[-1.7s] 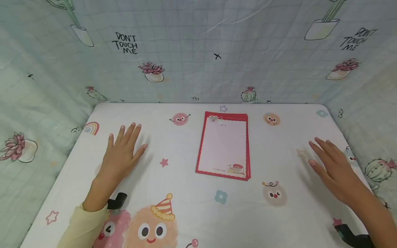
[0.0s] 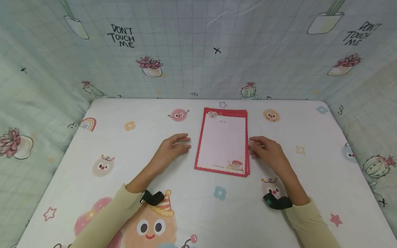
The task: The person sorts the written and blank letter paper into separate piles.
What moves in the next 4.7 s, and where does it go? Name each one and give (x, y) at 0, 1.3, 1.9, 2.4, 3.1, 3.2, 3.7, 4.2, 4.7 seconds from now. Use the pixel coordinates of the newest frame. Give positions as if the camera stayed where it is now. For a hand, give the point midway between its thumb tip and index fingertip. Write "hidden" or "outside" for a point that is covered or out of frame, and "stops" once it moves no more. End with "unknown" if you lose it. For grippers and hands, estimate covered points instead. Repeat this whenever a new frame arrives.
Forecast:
red-bordered pink letter paper: (222, 141) (224, 142) (227, 143) (232, 142) (239, 139) (240, 139) (245, 140) (252, 140) (264, 141)
left hand: (186, 141) (200, 141) (204, 140) (207, 140) (213, 141) (214, 140) (220, 142) (227, 143) (240, 143)
right hand: (250, 142) (247, 143) (250, 143) (256, 143) (262, 141) (264, 139) (270, 140) (277, 141) (289, 142)

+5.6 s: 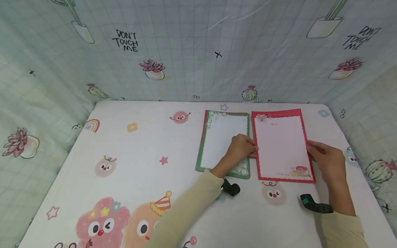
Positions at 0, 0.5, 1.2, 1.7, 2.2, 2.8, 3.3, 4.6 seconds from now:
green-bordered white letter paper: (223, 141) (223, 141) (223, 141) (223, 141) (223, 141) (225, 149) (223, 151) (227, 145)
left hand: (257, 147) (259, 148) (246, 145) (216, 136) (198, 135) (198, 143) stops
right hand: (309, 144) (309, 148) (301, 144) (273, 147) (254, 148) (248, 149) (247, 146) (246, 138)

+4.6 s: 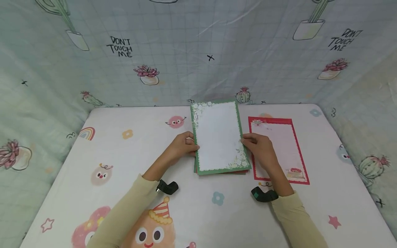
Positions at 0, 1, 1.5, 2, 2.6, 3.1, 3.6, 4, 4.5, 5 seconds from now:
green-bordered white letter paper: (219, 137) (214, 136) (200, 135) (186, 136) (173, 136) (163, 137) (158, 136) (156, 139) (157, 140) (158, 142)
left hand: (196, 145) (189, 140) (174, 136) (159, 137) (146, 136) (137, 135) (131, 135) (131, 137) stops
right hand: (241, 139) (238, 135) (223, 135) (210, 136) (197, 138) (187, 139) (180, 138) stops

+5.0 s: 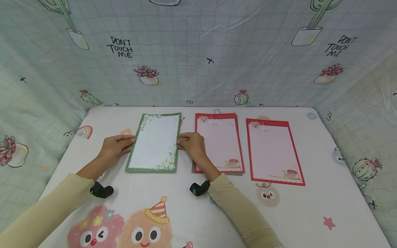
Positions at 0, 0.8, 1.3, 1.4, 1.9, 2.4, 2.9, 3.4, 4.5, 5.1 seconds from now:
left hand: (132, 138) (149, 136) (177, 140) (181, 142) (191, 143) (193, 144) (195, 143) (198, 142) (197, 139) (199, 136)
right hand: (176, 138) (202, 129) (243, 136) (244, 138) (243, 142) (241, 143) (240, 143) (241, 145) (242, 138) (247, 135)

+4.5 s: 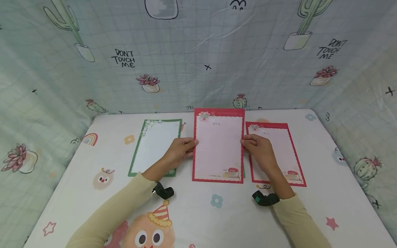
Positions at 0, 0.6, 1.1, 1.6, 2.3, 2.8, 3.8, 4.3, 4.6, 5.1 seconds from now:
red-bordered pink letter paper: (218, 145) (222, 143) (227, 144) (236, 142) (245, 146) (250, 145) (255, 145) (257, 144) (262, 144) (268, 146)
left hand: (198, 142) (199, 139) (204, 139) (213, 139) (219, 143) (224, 143) (229, 143) (231, 142) (235, 142) (241, 142)
right hand: (241, 140) (246, 137) (252, 137) (261, 136) (271, 138) (276, 138) (282, 137) (284, 137) (289, 136) (296, 138)

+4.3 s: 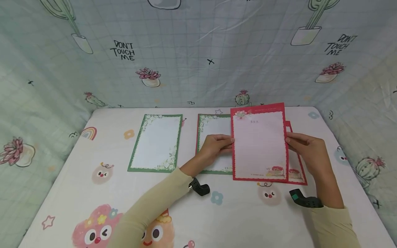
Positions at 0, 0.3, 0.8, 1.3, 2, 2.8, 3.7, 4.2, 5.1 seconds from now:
red-bordered pink letter paper: (259, 143) (264, 142) (270, 144) (277, 145) (279, 147) (276, 147) (276, 151) stops
left hand: (233, 140) (236, 139) (243, 140) (250, 140) (253, 141) (252, 142) (251, 143) (250, 142) (227, 138)
right hand: (287, 136) (292, 135) (299, 137) (306, 139) (307, 141) (300, 140) (298, 142) (298, 142) (285, 140)

